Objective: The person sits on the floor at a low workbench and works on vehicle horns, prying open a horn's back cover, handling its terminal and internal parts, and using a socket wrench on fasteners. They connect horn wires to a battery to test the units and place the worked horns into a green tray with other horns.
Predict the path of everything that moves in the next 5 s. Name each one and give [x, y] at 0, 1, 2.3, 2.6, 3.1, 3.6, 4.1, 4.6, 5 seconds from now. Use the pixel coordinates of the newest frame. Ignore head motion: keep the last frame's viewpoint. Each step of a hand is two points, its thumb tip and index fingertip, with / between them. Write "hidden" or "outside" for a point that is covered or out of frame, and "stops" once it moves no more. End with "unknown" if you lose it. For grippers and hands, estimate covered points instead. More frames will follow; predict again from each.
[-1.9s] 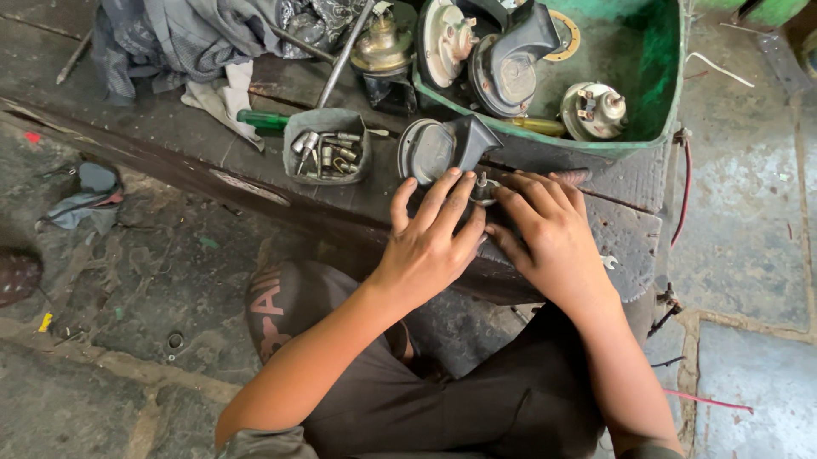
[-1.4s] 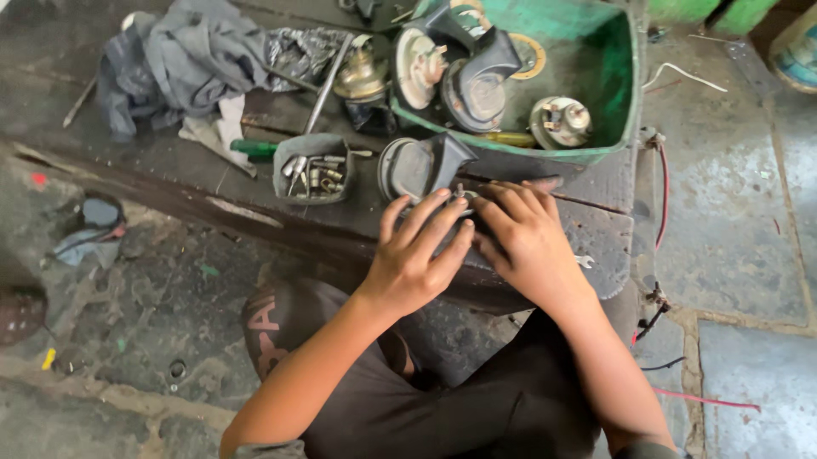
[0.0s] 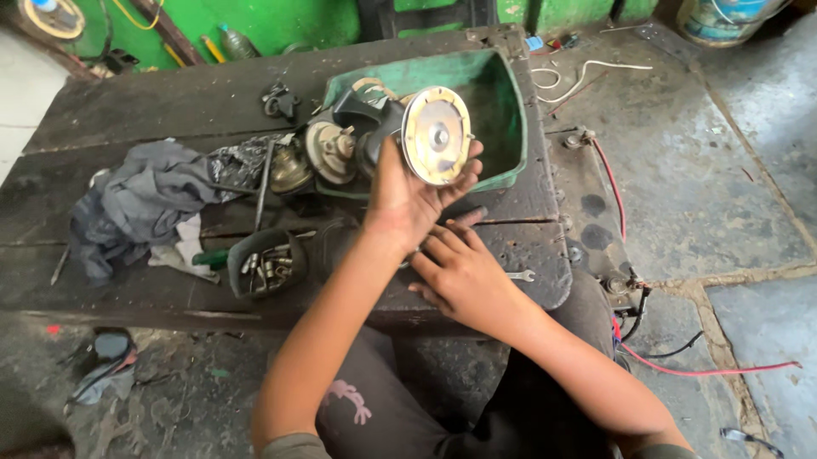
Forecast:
round metal disc horn with yellow gasket: [437, 135] [590, 343] [613, 257] [630, 255] [611, 255] [629, 253] [633, 262] stops
long red wire: [625, 347] [625, 347] [625, 347] [643, 316] [690, 288] [654, 279] [660, 279] stops
left hand: [395, 128]/[457, 130] [578, 344]/[572, 295] [627, 272]/[612, 250] [648, 261]/[622, 239] [620, 267]/[604, 251] [636, 264]/[623, 249] [639, 273]/[631, 256] stops
right hand: [415, 288]/[410, 253] [642, 340]/[614, 341] [740, 363]/[747, 391] [747, 316]/[813, 352] [781, 341]/[787, 350] [618, 315]/[611, 334] [618, 311]/[613, 337] [615, 308]/[608, 333] [613, 308]/[606, 333]

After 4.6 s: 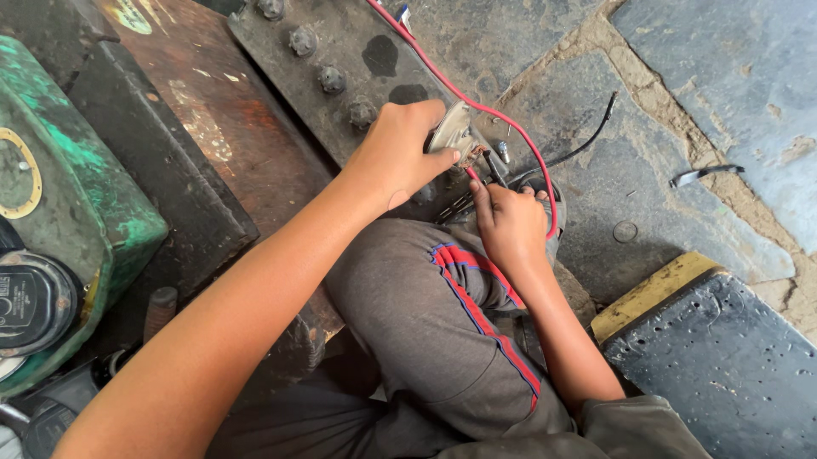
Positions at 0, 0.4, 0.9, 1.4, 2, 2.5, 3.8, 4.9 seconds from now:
round metal disc horn with yellow gasket: [449, 131] [451, 131] [455, 129] [389, 377] [276, 386] outside [64, 200] [64, 200]
black snail horn with rusty back: [31, 300] [31, 300] [31, 300] [31, 300] [31, 300] [31, 300] [21, 179] [476, 187]
long red wire: [498, 116] [498, 116] [506, 122] [484, 146] outside stops
left hand: [455, 153]/[436, 135] [456, 154]/[440, 135] [461, 158]/[455, 123] [350, 451]/[327, 448] outside [263, 454]/outside [300, 418]/[291, 399] [509, 263]/[485, 217]
right hand: [473, 185]/[485, 209] [472, 185]/[484, 209] [467, 199]/[484, 218] [614, 242]/[627, 211] [274, 430]/[251, 329] [3, 277]/outside outside [647, 206]/[626, 205]

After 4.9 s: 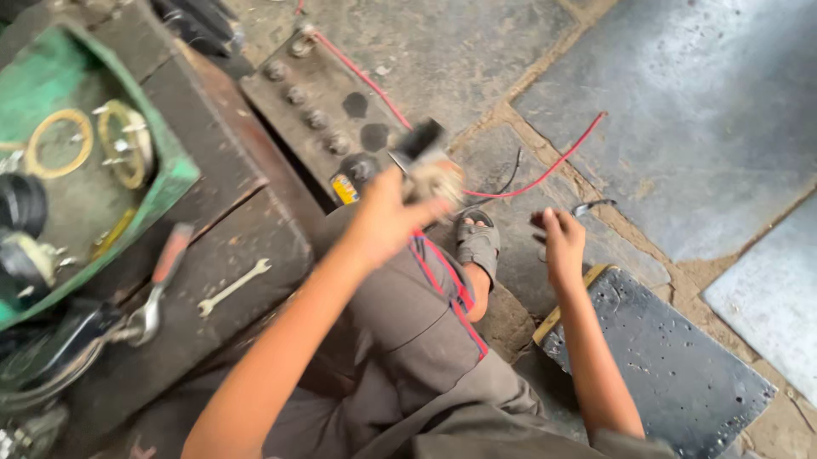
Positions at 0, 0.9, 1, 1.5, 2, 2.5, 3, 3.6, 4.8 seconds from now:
black snail horn with rusty back: [426, 166] [402, 130] [405, 129] [415, 127] [409, 121] [438, 146] [125, 138] [67, 143] [67, 143]
black snail horn with silver back: [23, 265] [23, 265] [23, 265] [23, 265] [23, 265] [23, 265] [23, 265] outside [397, 171]
long red wire: [479, 195] [438, 181] [436, 183] [369, 93] [365, 91] [483, 245] [488, 257] [488, 257] [452, 183]
left hand: [451, 204]/[434, 183] [411, 152]/[390, 146] [414, 151]/[394, 144] [423, 152]/[401, 143] [417, 146]/[398, 138] [447, 184]/[421, 176] [146, 234]/[101, 222] [38, 205]/outside [410, 179]/[428, 123]
right hand: [547, 202]/[535, 207] [443, 208]/[449, 241] [435, 202]/[435, 237] [419, 189]/[420, 215] [417, 189]/[424, 217] [512, 217]/[512, 210] [444, 267]/[451, 259] [463, 249]/[458, 237] [446, 256]/[446, 252]

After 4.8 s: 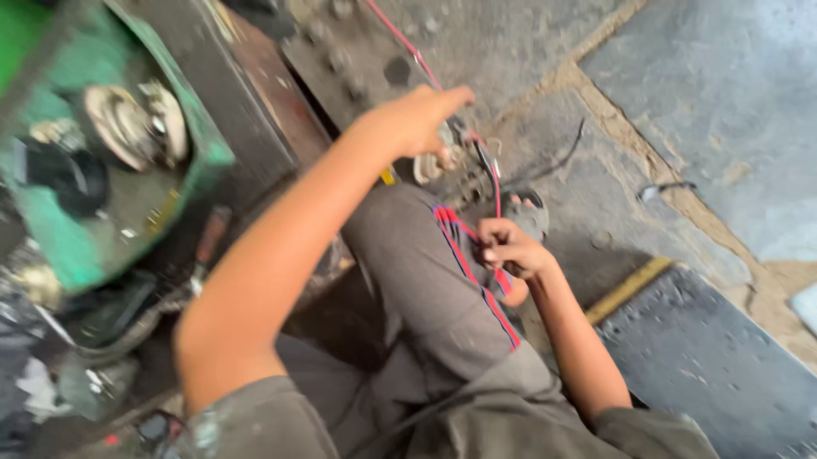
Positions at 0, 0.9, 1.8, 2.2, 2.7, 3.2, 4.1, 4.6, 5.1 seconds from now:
black snail horn with silver back: [437, 150] [445, 144] [458, 144] [462, 144] [438, 109] [143, 76] [88, 229] stops
black snail horn with brass back: [33, 286] [33, 286] [33, 286] [33, 286] [33, 286] [33, 286] [52, 274] [61, 269] [28, 263]
long red wire: [492, 172] [471, 133] [433, 81] [431, 80] [369, 39] [370, 75] stops
left hand: [448, 161]/[472, 98] [441, 137]/[484, 75] [453, 127]/[486, 80] [459, 133]/[482, 90] [440, 100]/[474, 24] [190, 121]/[86, 16] outside [137, 282]/[53, 245] [6, 273]/outside
right hand: [481, 248]/[482, 242] [458, 170]/[448, 187] [466, 161]/[454, 176] [463, 153]/[452, 173] [451, 151]/[442, 172] [468, 222]/[470, 205] [470, 182]/[483, 165] [471, 177]/[491, 156] [490, 173]/[513, 150]

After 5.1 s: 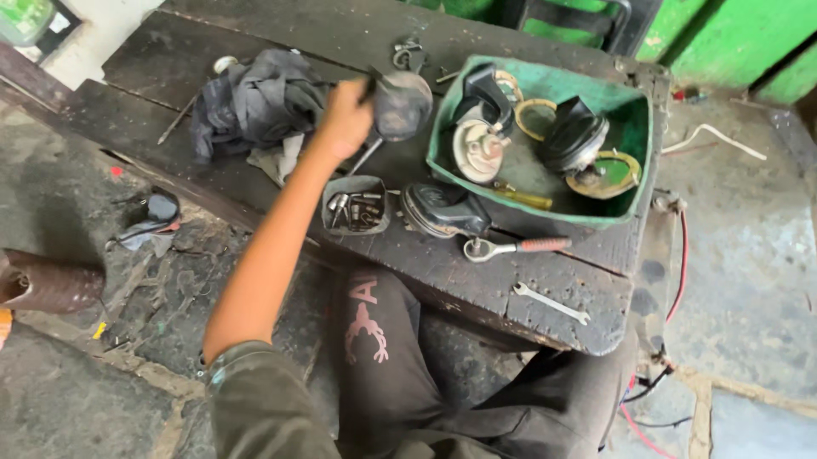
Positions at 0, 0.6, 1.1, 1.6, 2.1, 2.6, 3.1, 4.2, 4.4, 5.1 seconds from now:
black snail horn with brass back: [398, 105] [656, 442] [647, 407] [705, 333] [704, 333] [694, 334] [705, 337] [698, 343] stops
long red wire: [677, 293] [677, 293] [677, 293] [677, 293] [705, 374] [674, 391] [674, 393] [649, 371] [653, 366] [654, 363]
left hand: [386, 95]/[388, 81] [638, 394]/[649, 393] [613, 375]/[622, 382] [697, 343]/[697, 333] [694, 347]/[685, 322] [686, 343]/[685, 323] [699, 347]/[701, 325] [694, 354]/[691, 326] [700, 356]/[695, 325] [702, 359]/[700, 332]
right hand: [658, 397]/[669, 396] outside/[640, 414] outside/[719, 443] outside [692, 414]/[667, 430] [644, 369]/[619, 386] [652, 364]/[625, 381] [640, 364]/[616, 382] [646, 360]/[619, 375] [647, 357]/[622, 376]

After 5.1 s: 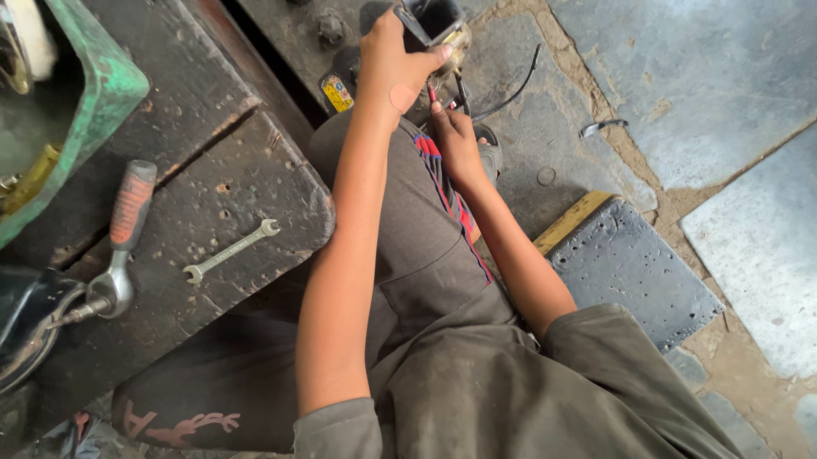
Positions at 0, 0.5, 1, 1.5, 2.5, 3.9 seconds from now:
black snail horn with brass back: [437, 31] [444, 25] [441, 27] [444, 57] [417, 28] hidden
long red wire: [433, 94] [432, 96] [467, 120] [469, 100] [434, 109] [419, 81]
left hand: [458, 40]/[432, 6] [461, 48]/[443, 7] [461, 45]/[433, 15] [459, 68]/[414, 3] outside unknown
right hand: [430, 86]/[433, 128] [427, 88]/[428, 125] [442, 149]/[447, 153] [477, 180]/[477, 180] [438, 117]/[444, 144] [424, 81]/[426, 113]

